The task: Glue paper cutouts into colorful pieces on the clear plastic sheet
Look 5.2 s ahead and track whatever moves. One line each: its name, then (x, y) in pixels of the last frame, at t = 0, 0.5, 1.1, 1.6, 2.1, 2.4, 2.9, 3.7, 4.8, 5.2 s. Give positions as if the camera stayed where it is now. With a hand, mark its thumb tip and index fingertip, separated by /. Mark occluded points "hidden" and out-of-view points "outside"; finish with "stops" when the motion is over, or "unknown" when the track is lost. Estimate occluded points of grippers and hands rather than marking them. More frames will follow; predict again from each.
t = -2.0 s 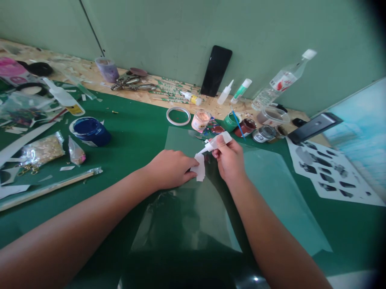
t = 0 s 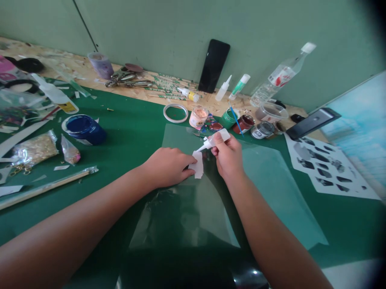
small white glue bottle with yellow label: (216, 139) (217, 139) (218, 139) (220, 140) (220, 141) (219, 142) (220, 142) (219, 142) (219, 145) (219, 146)
right hand: (216, 131)/(216, 138) (217, 132)/(216, 138) (218, 133)/(218, 139) (219, 133)/(220, 139) (219, 134)/(219, 141) (219, 135)/(219, 141) (219, 135)/(219, 141) (219, 134)/(220, 141) (216, 139)/(218, 145) (216, 141)/(217, 145)

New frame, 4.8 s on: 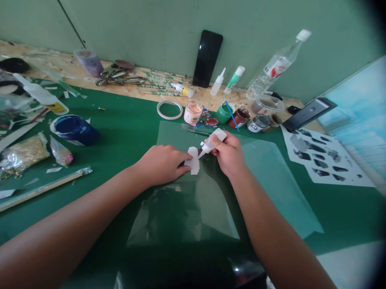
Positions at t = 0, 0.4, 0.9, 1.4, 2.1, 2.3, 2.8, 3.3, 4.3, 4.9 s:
small white glue bottle with yellow label: (213, 140) (213, 141) (212, 143) (211, 146) (208, 147) (209, 145) (207, 142) (210, 139) (213, 152) (214, 153)
right hand: (210, 134)/(213, 140) (210, 136)/(212, 141) (208, 138)/(211, 143) (207, 140)/(210, 145) (204, 142)/(206, 146) (206, 140)/(207, 144) (205, 134)/(205, 141) (210, 124)/(210, 134) (212, 149)/(211, 146) (211, 149)/(211, 148)

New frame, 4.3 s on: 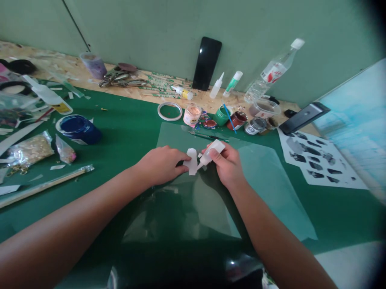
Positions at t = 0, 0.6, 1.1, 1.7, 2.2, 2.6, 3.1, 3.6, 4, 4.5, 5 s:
small white glue bottle with yellow label: (211, 153) (211, 153) (211, 154) (212, 154) (209, 156) (208, 156) (206, 156) stops
right hand: (210, 150)/(209, 147) (209, 150)/(209, 149) (208, 152)/(208, 150) (209, 151)/(209, 149) (206, 155)/(206, 153) (205, 156)/(205, 154) (203, 156)/(202, 155) (203, 156)/(203, 155) (202, 156)/(201, 155) (202, 154)/(202, 152) (201, 158)/(200, 156)

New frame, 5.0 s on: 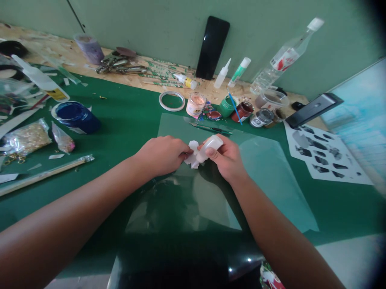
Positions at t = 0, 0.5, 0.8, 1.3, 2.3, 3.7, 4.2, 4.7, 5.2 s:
left hand: (185, 155)/(189, 157) (184, 154)/(191, 156) (185, 155)/(190, 156) (184, 155)/(187, 157) (184, 155)/(186, 157) (182, 151)/(185, 157) (183, 151)/(187, 154) (182, 166)/(173, 170) (181, 167)/(173, 169)
right hand: (205, 149)/(204, 147) (204, 146)/(205, 143) (205, 147)/(204, 143) (202, 150)/(200, 145) (201, 149)/(199, 145) (197, 152)/(196, 144) stops

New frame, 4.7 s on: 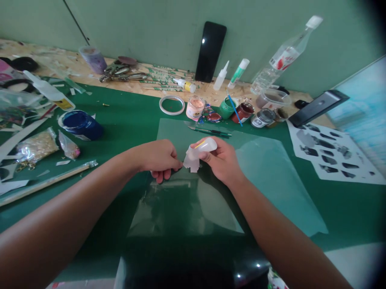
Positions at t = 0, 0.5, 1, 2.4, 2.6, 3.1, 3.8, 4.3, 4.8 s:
small white glue bottle with yellow label: (203, 147) (203, 147) (202, 147) (205, 144) (205, 143) (206, 142) stops
right hand: (195, 153)/(195, 146) (196, 153)/(194, 147) (196, 152)/(195, 146) (199, 146)/(199, 142) (199, 146)/(199, 141) (199, 144)/(201, 139) (201, 144)/(202, 137) (206, 141)/(207, 137) (204, 141)/(206, 138)

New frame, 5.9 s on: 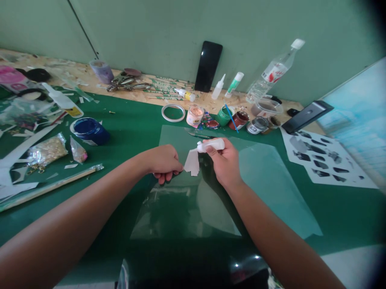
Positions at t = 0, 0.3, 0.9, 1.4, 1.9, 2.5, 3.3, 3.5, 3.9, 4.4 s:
small white glue bottle with yellow label: (210, 145) (211, 146) (216, 147) (213, 148) (209, 149) (218, 148) (242, 141) (242, 142) (212, 150) (209, 152)
right hand: (206, 145)/(208, 142) (207, 145)/(208, 143) (211, 146)/(212, 144) (208, 148)/(209, 145) (203, 150)/(205, 147) (214, 148)/(214, 145) (254, 129)/(256, 130) (262, 103)/(257, 128) (219, 123)/(225, 143) (213, 125)/(222, 144)

